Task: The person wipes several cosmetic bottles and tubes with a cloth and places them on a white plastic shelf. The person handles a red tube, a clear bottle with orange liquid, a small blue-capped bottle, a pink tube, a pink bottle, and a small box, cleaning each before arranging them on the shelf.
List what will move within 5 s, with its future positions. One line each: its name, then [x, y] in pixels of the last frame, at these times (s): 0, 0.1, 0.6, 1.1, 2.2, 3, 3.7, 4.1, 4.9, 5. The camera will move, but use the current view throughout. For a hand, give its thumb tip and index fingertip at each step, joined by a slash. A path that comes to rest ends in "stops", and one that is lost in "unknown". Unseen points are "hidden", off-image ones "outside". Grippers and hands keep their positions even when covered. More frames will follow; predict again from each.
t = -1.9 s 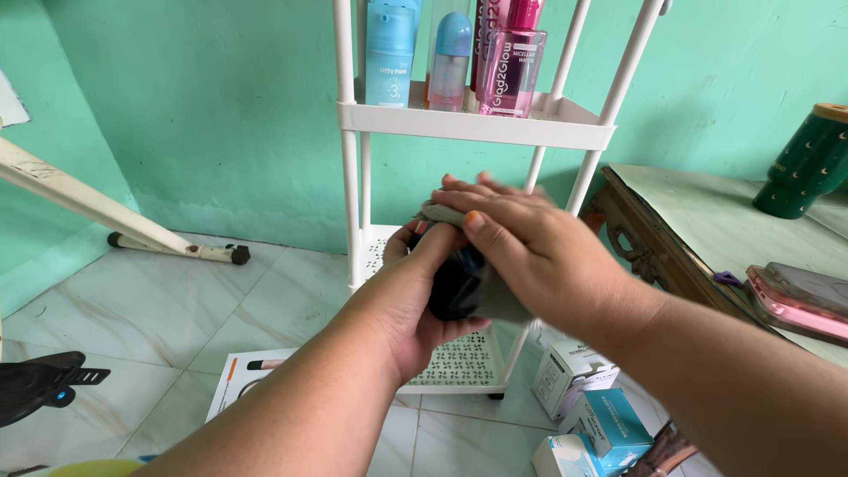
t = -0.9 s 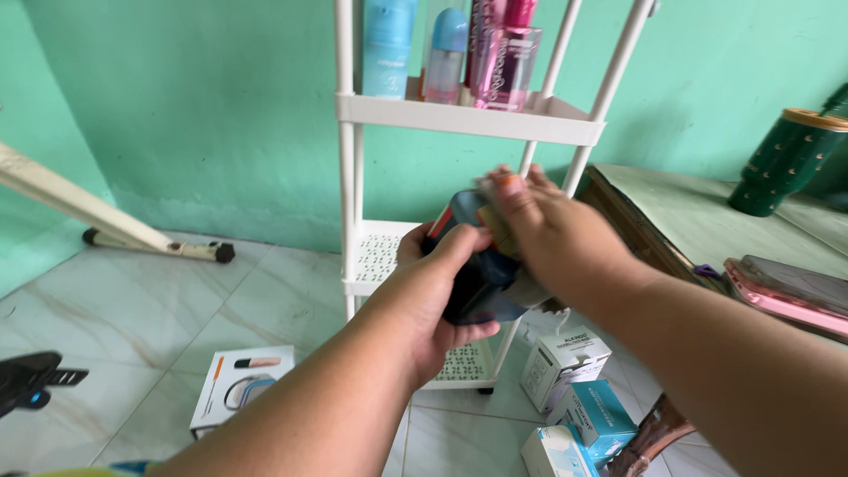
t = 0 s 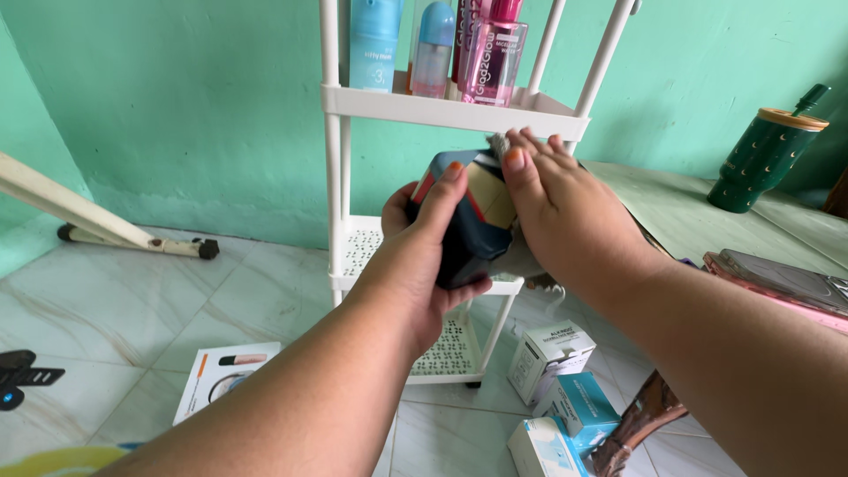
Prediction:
dark blue patterned tin box: [470, 220] [458, 226] [472, 236] [437, 237] [477, 232] [527, 272] [532, 287] [523, 240] [541, 289] [535, 249]
grey cloth: [522, 252] [471, 163] [504, 270] [470, 282] [525, 267] [604, 283] [583, 289] [599, 299] [611, 272] [625, 274]
left hand: [448, 168]/[426, 190] [444, 159]/[423, 186] [471, 169]/[438, 186] [419, 158]/[403, 188] [457, 168]/[440, 198] [547, 255]/[500, 233] [563, 266]/[508, 240] [515, 209]/[486, 212] [535, 265]/[524, 263] [505, 230]/[507, 246]
right hand: [497, 163]/[490, 137] [479, 187]/[480, 144] [486, 179]/[484, 138] [454, 203]/[452, 158] [490, 153]/[488, 138] [533, 146]/[518, 215] [528, 175]/[511, 219] [567, 195]/[513, 220] [509, 179]/[473, 213] [548, 161]/[507, 193]

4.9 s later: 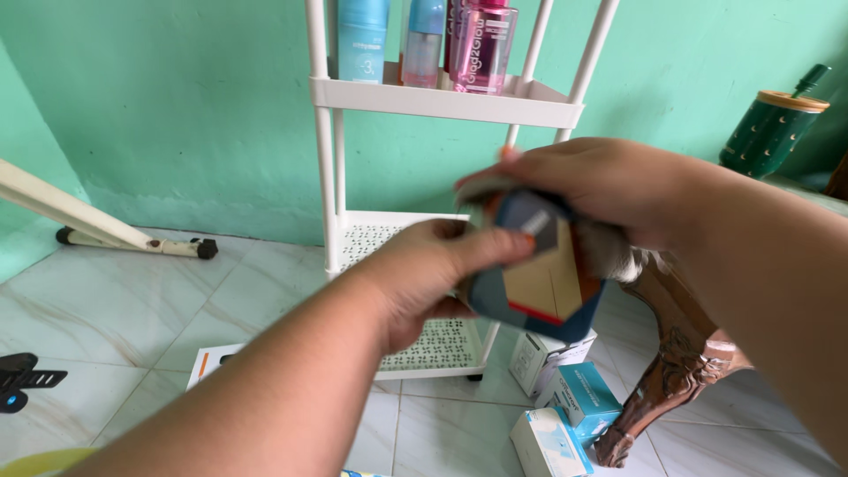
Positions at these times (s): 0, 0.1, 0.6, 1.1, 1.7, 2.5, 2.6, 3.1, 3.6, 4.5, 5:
dark blue patterned tin box: [533, 265] [526, 225] [522, 226] [458, 181] [506, 238] [417, 227] [439, 228] [431, 222] [460, 229] [458, 227] [516, 292]
grey cloth: [603, 245] [617, 247] [607, 258] [508, 245] [592, 257] [464, 275] [483, 271] [437, 284] [488, 278] [505, 285] [603, 262]
left hand: [525, 239]/[516, 241] [493, 203]/[499, 224] [492, 191]/[500, 222] [431, 157]/[464, 193] [464, 162]/[483, 203] [377, 176]/[417, 183] [391, 184]/[435, 193] [397, 188]/[446, 204] [420, 183]/[456, 207] [455, 173]/[478, 208] [517, 236]/[529, 254]
right hand: [498, 154]/[464, 192] [537, 134]/[498, 171] [548, 130]/[514, 162] [544, 103]/[492, 136] [521, 160]/[495, 183] [480, 135]/[455, 171] [504, 121]/[464, 170] [465, 165]/[498, 129] [539, 153]/[509, 172] [514, 164]/[486, 199] [505, 150]/[463, 218]

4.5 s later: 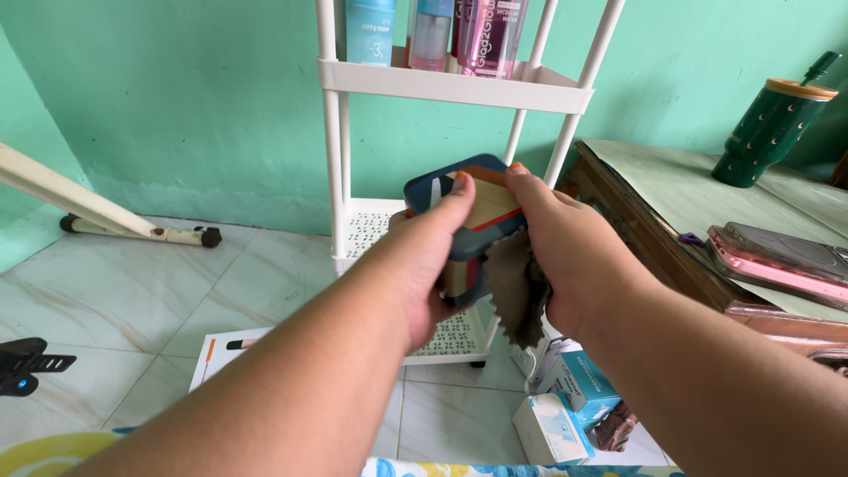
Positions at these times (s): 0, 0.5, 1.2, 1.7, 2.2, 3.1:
dark blue patterned tin box: [469, 223] [527, 287] [464, 215] [453, 225] [433, 249] [468, 264]
grey cloth: [514, 281] [614, 259] [514, 268] [504, 280] [422, 198] hidden
left hand: [467, 169]/[489, 204] [531, 232]/[540, 250] [448, 164]/[467, 191] [441, 168]/[460, 193] [387, 163]/[423, 187] [427, 184]/[440, 207]
right hand: [526, 161]/[496, 195] [518, 146]/[474, 213] [537, 140]/[495, 169] [507, 162]/[487, 192] [447, 226]/[429, 192] [452, 186]/[452, 175]

